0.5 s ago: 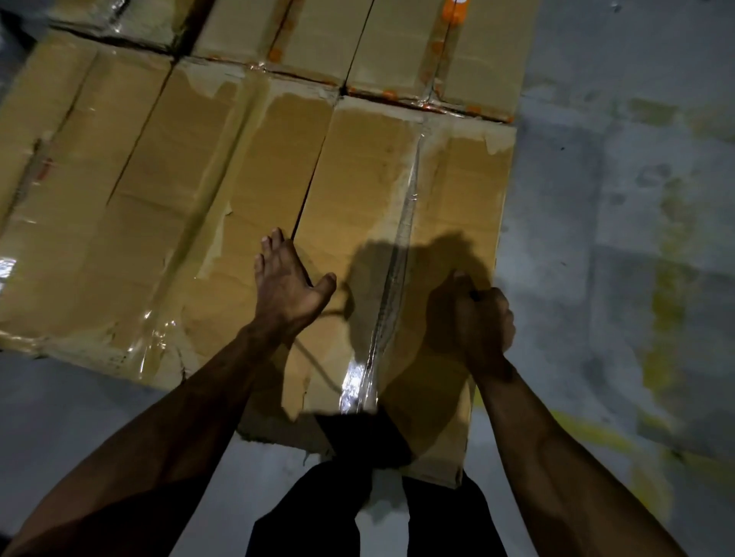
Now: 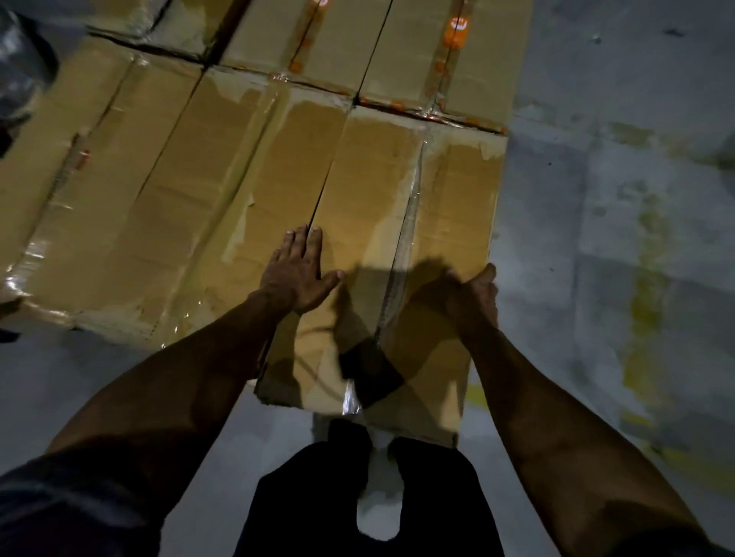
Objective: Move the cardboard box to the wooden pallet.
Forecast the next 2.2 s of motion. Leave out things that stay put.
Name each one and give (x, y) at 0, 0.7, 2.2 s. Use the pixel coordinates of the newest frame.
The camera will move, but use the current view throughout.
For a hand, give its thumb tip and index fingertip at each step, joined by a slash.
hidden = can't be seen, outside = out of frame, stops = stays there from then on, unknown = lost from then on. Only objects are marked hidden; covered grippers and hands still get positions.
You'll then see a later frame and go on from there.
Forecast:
brown taped cardboard box: (396, 264) (393, 282) (391, 281)
left hand: (341, 268)/(311, 225) (297, 414)/(276, 334) (281, 381)/(268, 335)
right hand: (447, 265)/(483, 268) (380, 438)/(427, 366) (393, 422)/(421, 373)

